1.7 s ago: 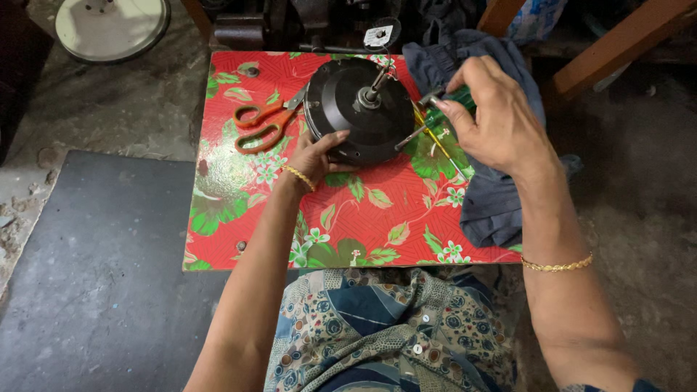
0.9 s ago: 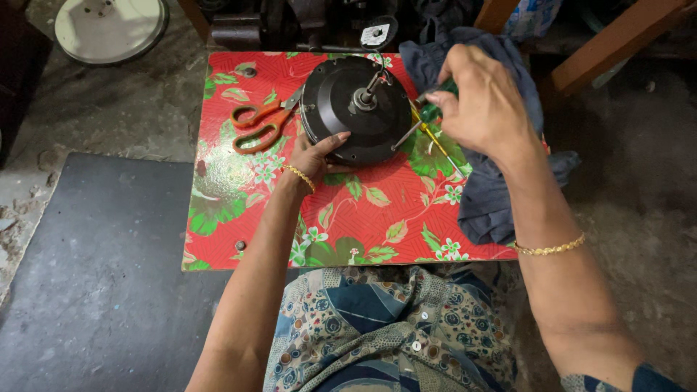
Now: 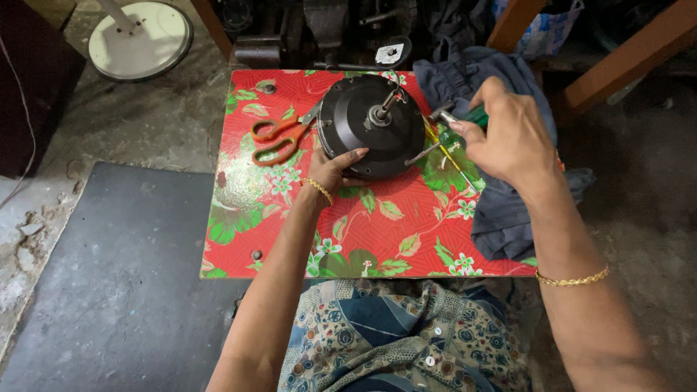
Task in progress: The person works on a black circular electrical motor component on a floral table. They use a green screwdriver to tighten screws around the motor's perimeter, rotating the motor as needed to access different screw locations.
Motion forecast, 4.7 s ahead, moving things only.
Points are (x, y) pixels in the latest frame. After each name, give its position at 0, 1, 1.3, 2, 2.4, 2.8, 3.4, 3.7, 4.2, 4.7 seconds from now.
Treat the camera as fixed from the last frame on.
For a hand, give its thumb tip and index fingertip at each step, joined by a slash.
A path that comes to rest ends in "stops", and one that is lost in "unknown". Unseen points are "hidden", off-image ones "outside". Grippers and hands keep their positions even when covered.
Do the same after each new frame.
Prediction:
green-handled screwdriver: (454, 133) (352, 93) (352, 95) (354, 92) (354, 92) (350, 91) (340, 86) (336, 85) (344, 85) (332, 83)
right hand: (458, 125)/(479, 104) (367, 93)/(358, 73) (359, 88)/(362, 69) (356, 82)/(367, 65) (355, 81)/(366, 65) (351, 84)/(361, 60) (326, 67)/(358, 43) (341, 74)/(347, 42) (335, 57)/(366, 39) (335, 71)/(334, 40)

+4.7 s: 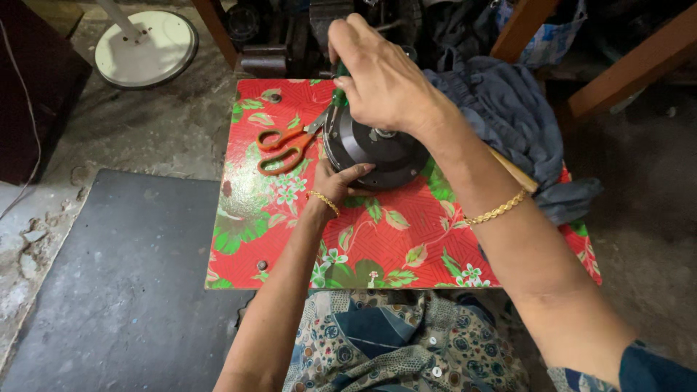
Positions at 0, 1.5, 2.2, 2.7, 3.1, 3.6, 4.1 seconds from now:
black circular motor: (376, 138) (384, 129) (380, 125) (391, 135) (390, 135) (387, 137) (386, 146)
green-handled screwdriver: (339, 94) (454, 131) (454, 131) (454, 132) (452, 133) (451, 134) (446, 138)
left hand: (368, 167)/(362, 148) (368, 148)/(372, 145) (371, 146)/(355, 144) (408, 155)/(361, 151) (364, 122)/(346, 139) (364, 133)/(357, 131) (383, 161)/(345, 108)
right hand: (341, 81)/(341, 51) (495, 130)/(474, 136) stops

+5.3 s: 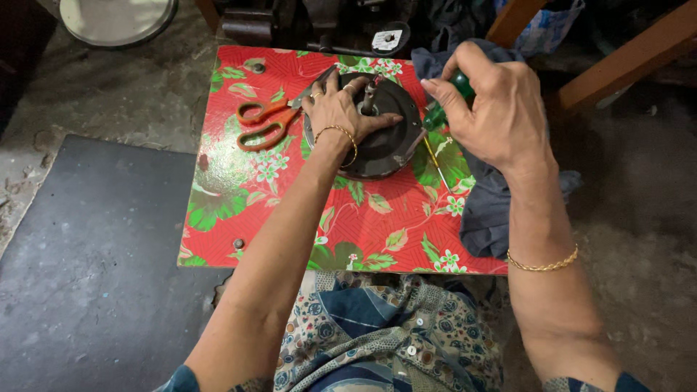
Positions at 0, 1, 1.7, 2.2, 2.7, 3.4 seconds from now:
green-handled screwdriver: (439, 113) (435, 118) (431, 118) (435, 131) (437, 139) (441, 144)
right hand: (424, 80)/(456, 80) (421, 78)/(453, 90) (411, 82)/(464, 82) (433, 111)/(450, 97) (430, 122)/(465, 107) (418, 141)/(453, 133)

